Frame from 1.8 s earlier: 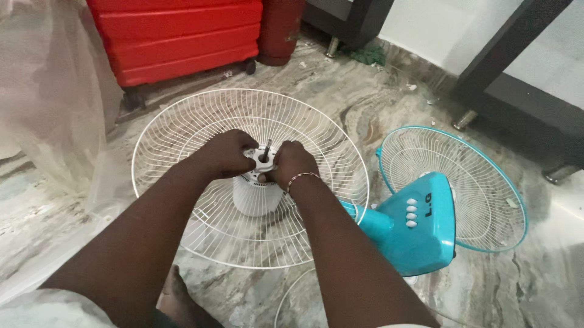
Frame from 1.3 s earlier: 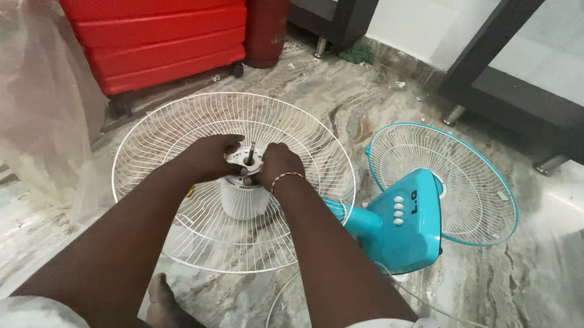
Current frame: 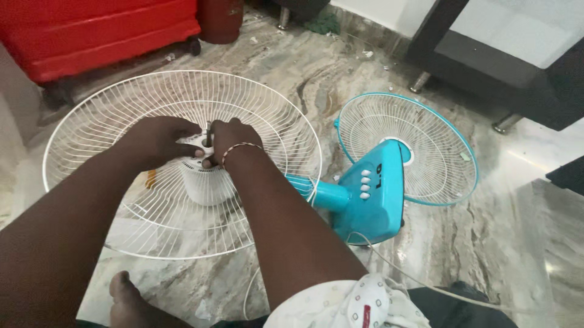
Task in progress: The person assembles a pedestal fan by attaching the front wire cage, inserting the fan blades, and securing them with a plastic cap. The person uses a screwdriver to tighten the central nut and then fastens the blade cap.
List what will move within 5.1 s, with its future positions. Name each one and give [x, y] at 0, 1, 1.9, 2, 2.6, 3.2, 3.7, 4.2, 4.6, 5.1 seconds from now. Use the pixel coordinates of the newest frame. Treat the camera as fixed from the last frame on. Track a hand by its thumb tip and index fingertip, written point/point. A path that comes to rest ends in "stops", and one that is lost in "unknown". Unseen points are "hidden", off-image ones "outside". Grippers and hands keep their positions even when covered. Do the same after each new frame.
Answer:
right hand: [211, 165]/[216, 141] [204, 170]/[225, 138] [213, 148]/[223, 137] [213, 150]/[224, 131] [216, 164]/[212, 130] [213, 166]/[226, 132] [215, 166]/[211, 135] [212, 165]/[210, 134] [218, 155]/[222, 131] [212, 164]/[203, 127]

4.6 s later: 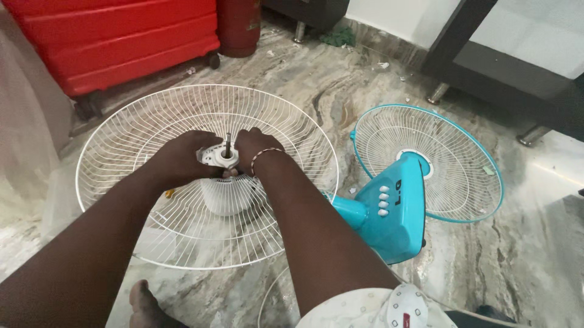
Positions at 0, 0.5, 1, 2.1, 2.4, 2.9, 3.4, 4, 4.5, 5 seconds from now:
left hand: [228, 179]/[222, 146] [221, 174]/[222, 143] [218, 168]/[218, 140] [221, 171]/[218, 144] [223, 172]/[219, 142] [218, 172]/[214, 144] [213, 164]/[214, 143] [212, 153]/[211, 145] [218, 161]/[213, 144] [213, 155]/[212, 145]
right hand: [240, 168]/[245, 145] [234, 178]/[226, 142] [235, 180]/[243, 154] [229, 168]/[244, 152] [229, 172]/[246, 152] [233, 174]/[245, 158] [237, 162]/[241, 142] [232, 172]/[235, 146] [226, 170]/[240, 143] [217, 167]/[240, 146]

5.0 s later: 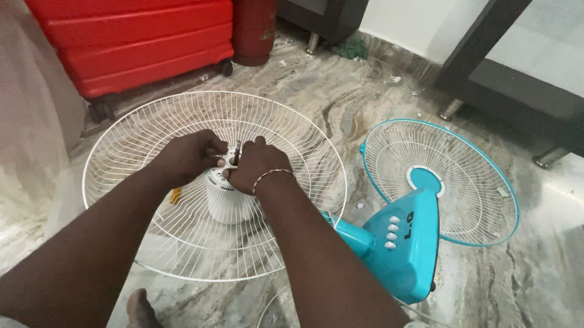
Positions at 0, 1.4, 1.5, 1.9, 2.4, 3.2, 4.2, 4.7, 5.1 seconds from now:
left hand: [222, 163]/[221, 153] [225, 172]/[231, 150] [225, 172]/[233, 150] [226, 170]/[229, 150] [222, 161]/[223, 148] [219, 152]/[222, 149] [228, 173]/[229, 150] [237, 182]/[225, 154] [233, 180]/[225, 153]
right hand: [225, 176]/[249, 155] [236, 181]/[252, 164] [233, 179]/[252, 164] [229, 176]/[239, 156] [222, 173]/[244, 148] [237, 177]/[248, 153] [233, 176]/[249, 153] [242, 175]/[250, 156] [243, 177]/[251, 160]

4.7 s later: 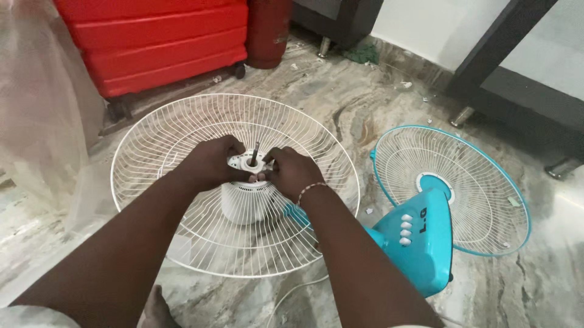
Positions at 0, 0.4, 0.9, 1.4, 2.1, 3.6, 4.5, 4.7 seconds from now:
left hand: [253, 183]/[242, 156] [249, 182]/[242, 155] [245, 178]/[246, 154] [249, 175]/[247, 157] [247, 174]/[254, 162] [237, 174]/[231, 155] stops
right hand: [259, 177]/[266, 159] [259, 179]/[267, 163] [264, 176]/[273, 170] [267, 175]/[259, 158] [269, 174]/[271, 166] [237, 179]/[260, 164] [238, 173]/[258, 160] [236, 173]/[262, 159]

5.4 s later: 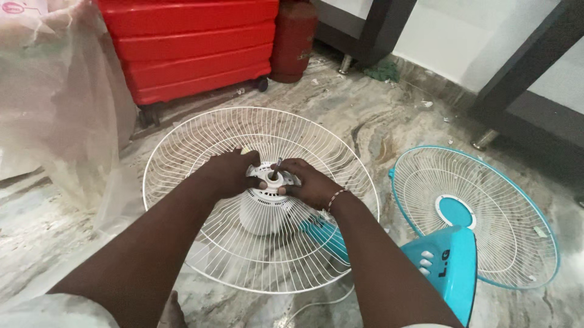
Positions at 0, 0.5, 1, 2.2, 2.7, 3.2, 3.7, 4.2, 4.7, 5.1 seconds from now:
left hand: [264, 189]/[257, 166] [262, 179]/[257, 167] [260, 170]/[253, 168] [255, 170]/[250, 170] [263, 184]/[254, 168] [275, 198]/[255, 168] [271, 199]/[256, 169] [270, 197]/[255, 171] [274, 197]/[257, 168] [270, 200]/[255, 169]
right hand: [280, 193]/[276, 168] [276, 197]/[282, 173] [270, 197]/[284, 175] [271, 198]/[287, 179] [300, 171]/[288, 172] [277, 190]/[288, 176] [267, 206]/[290, 178] stops

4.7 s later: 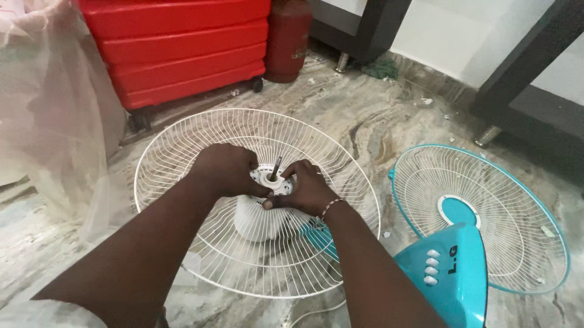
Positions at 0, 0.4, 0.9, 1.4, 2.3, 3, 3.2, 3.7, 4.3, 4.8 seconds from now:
left hand: [268, 201]/[250, 171] [264, 204]/[249, 172] [263, 207]/[247, 174] [265, 205]/[246, 176] [262, 202]/[248, 173] [262, 199]/[253, 166] [262, 196]/[256, 155] [261, 195]/[253, 156] [257, 198]/[253, 162] [256, 198]/[253, 167]
right hand: [266, 212]/[286, 179] [263, 210]/[285, 181] [264, 209]/[286, 184] [264, 206]/[286, 182] [262, 203]/[287, 186] [266, 204]/[273, 174] [269, 196]/[272, 176] [263, 204]/[275, 176] [266, 199]/[284, 187] [266, 197]/[284, 189]

